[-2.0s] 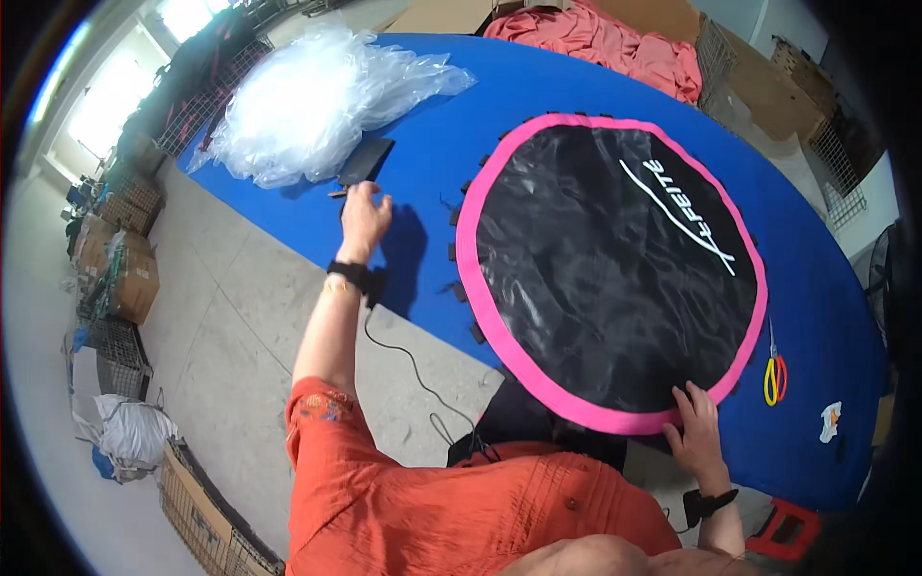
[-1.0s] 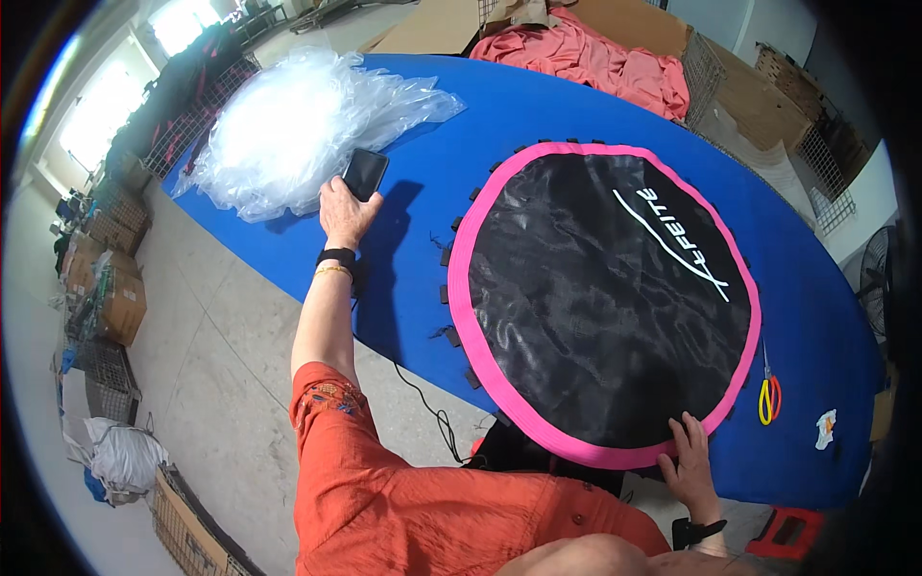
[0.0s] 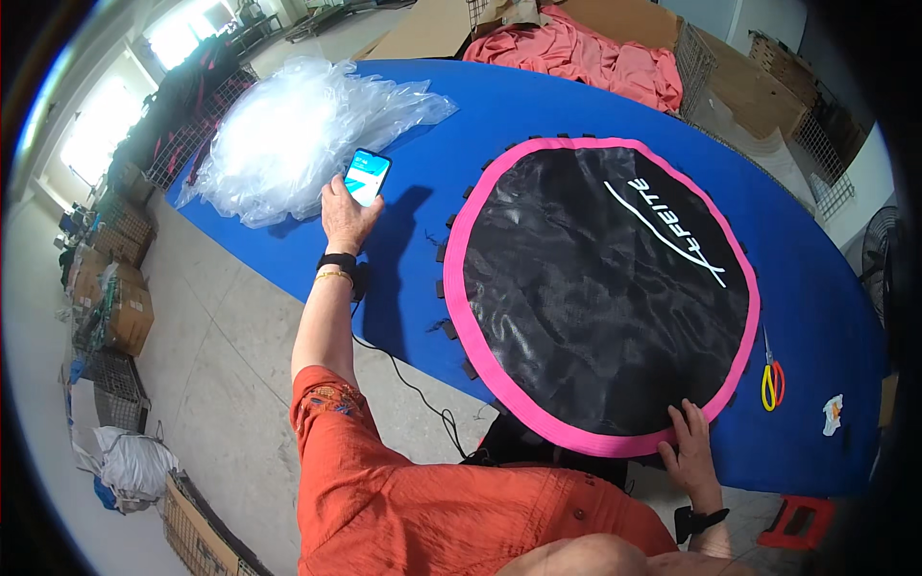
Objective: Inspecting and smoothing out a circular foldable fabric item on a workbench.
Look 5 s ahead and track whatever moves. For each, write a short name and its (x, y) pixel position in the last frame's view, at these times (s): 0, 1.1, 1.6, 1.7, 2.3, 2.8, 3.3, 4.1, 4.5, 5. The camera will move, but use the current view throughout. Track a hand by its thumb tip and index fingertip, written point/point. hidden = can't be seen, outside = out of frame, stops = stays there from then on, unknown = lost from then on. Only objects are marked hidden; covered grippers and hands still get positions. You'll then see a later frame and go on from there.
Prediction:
round black mat with pink border: (602, 291) (602, 291) (602, 291) (602, 291) (602, 291) (602, 291) (604, 298) (599, 290) (611, 295) (612, 309)
black smartphone with strap: (364, 177) (364, 182) (367, 189) (370, 191) (366, 203) (371, 214) stops
scissors with yellow and red handles: (771, 369) (771, 369) (771, 369) (771, 369) (771, 369) (769, 365) (783, 381) (791, 397) stops
left hand: (378, 198)/(341, 176) (375, 203)/(343, 183) (377, 208)/(347, 191) (379, 210)/(349, 193) (374, 215)/(355, 206) (454, 322)/(453, 290) (530, 433)/(523, 381) (525, 426)/(556, 406) (486, 395)/(515, 373) (470, 392)/(496, 364)
right hand: (663, 447)/(674, 410) (664, 449)/(675, 411) (664, 450)/(675, 412) (663, 450)/(674, 412) (658, 447)/(669, 409) (744, 398)/(758, 371) (768, 401)/(776, 379) (655, 452)/(676, 406) (642, 473)/(657, 434) (637, 474)/(641, 447)

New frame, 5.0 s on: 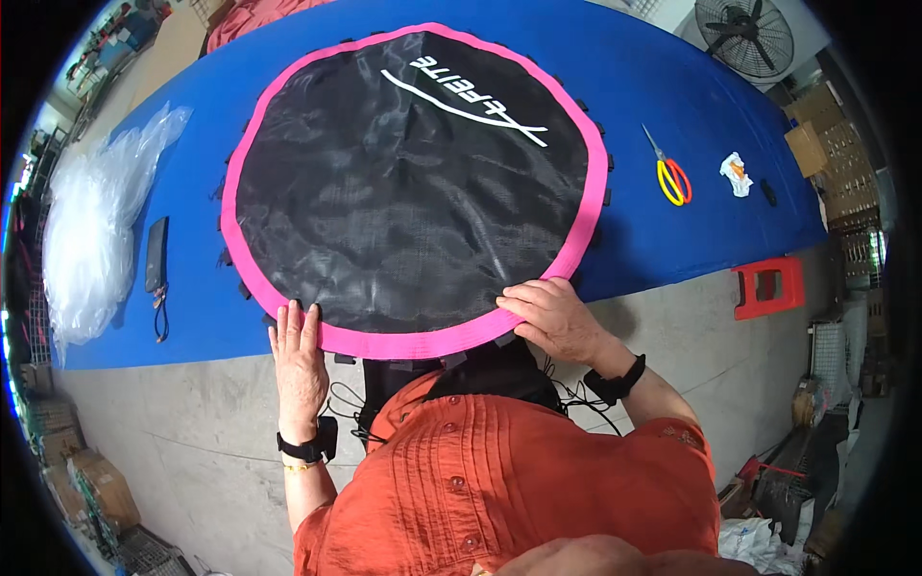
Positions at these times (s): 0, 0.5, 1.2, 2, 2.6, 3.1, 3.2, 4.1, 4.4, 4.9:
left hand: (309, 346)/(311, 307) (312, 342)/(314, 303) (313, 343)/(315, 304) (310, 339)/(311, 304) (312, 341)/(313, 302) (414, 338)/(411, 301) (428, 334)/(424, 297) (317, 298)/(284, 266) unknown
right hand: (519, 330)/(504, 300) (496, 275)/(489, 232) (474, 277)/(479, 227) (462, 281)/(462, 232) (516, 254)/(530, 209) (512, 251)/(525, 207) (513, 251)/(525, 207) (526, 252)/(534, 210) unknown

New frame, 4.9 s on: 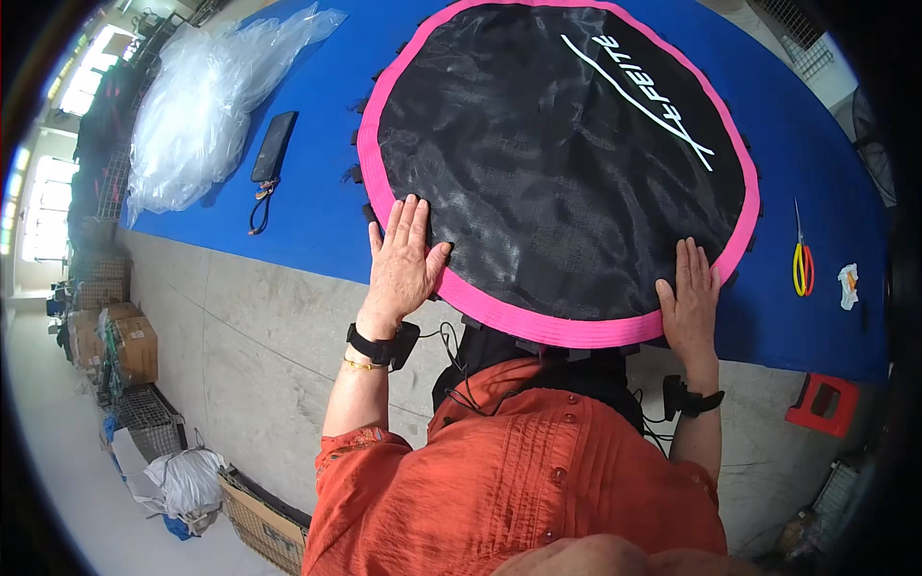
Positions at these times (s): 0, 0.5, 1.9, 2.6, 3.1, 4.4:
round black mat with pink border: (559, 163) (563, 163) (572, 165) (587, 164) (571, 174) (563, 170)
left hand: (445, 247)/(420, 202) (441, 248)/(419, 203) (446, 252)/(413, 199) (487, 328)/(487, 271) (356, 258)/(361, 219) (421, 267)/(396, 229)
right hand: (662, 280)/(683, 243) (660, 282)/(683, 243) (594, 308)/(606, 255) (672, 253)/(698, 221) (603, 339)/(610, 293) (614, 273)/(637, 228)

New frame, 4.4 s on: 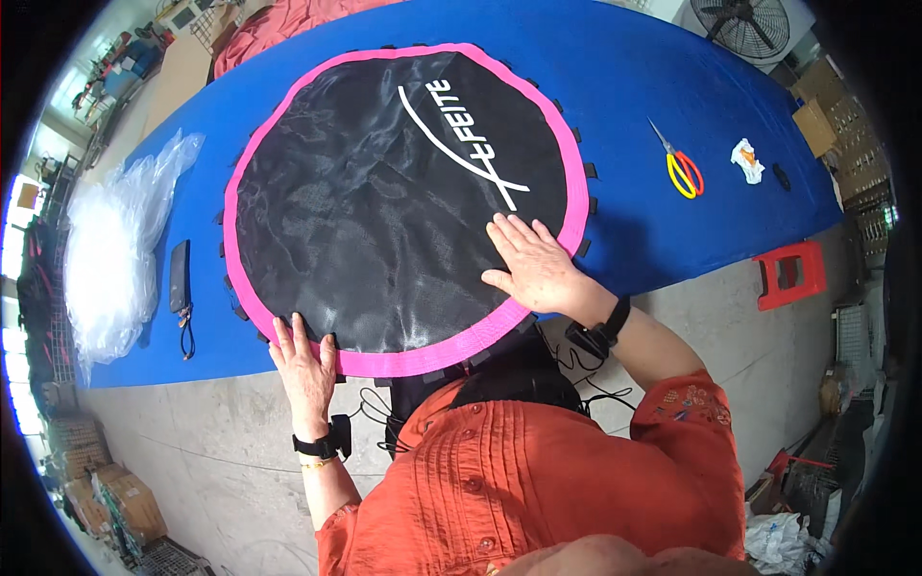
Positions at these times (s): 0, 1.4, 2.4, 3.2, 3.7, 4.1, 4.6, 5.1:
round black mat with pink border: (405, 204) (412, 201) (420, 191) (420, 188) (413, 186) (419, 183) (421, 185) (409, 187)
left hand: (326, 338)/(293, 314) (316, 320)/(285, 294) (308, 330)/(299, 301) (380, 333)/(349, 298) (381, 333)/(350, 299) (375, 335)/(347, 301) (374, 334)/(345, 300) (381, 335)/(350, 300)
right hand: (486, 271)/(494, 222) (535, 241)/(552, 195) (495, 338)/(493, 291) (489, 270)/(496, 218) (484, 182)/(506, 144) (461, 166)/(482, 128) (458, 188)/(466, 142) (471, 180)/(485, 134)

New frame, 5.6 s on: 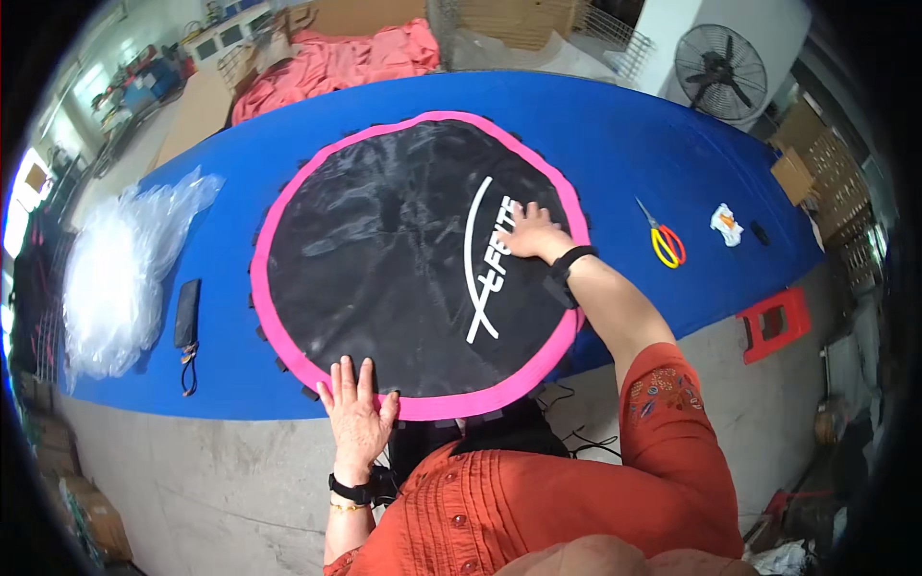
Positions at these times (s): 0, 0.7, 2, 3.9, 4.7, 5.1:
right hand: (496, 238)/(515, 204) (490, 231)/(508, 197) (531, 311)/(531, 267) (537, 371)/(537, 330) unknown

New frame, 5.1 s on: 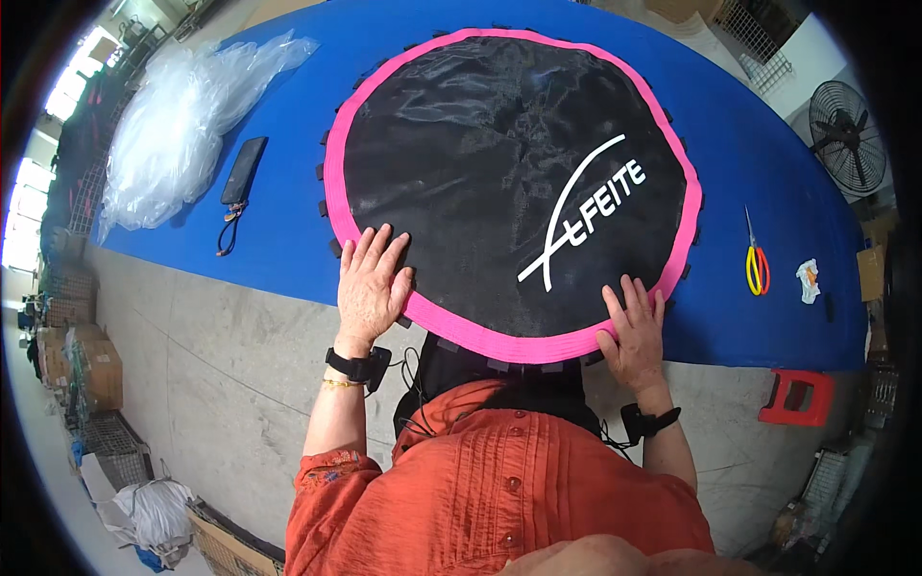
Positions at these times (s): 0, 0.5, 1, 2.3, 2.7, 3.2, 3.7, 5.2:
round black mat with pink border: (511, 189) (511, 189) (510, 188) (529, 187) (534, 187) (541, 185) (567, 193) (545, 187)
right hand: (596, 333)/(610, 290) (596, 332)/(611, 290) (597, 331)/(609, 290) (594, 330)/(605, 290) (592, 328)/(605, 288) (597, 347)/(610, 302) (623, 308)/(630, 283) (737, 259)/(755, 250)

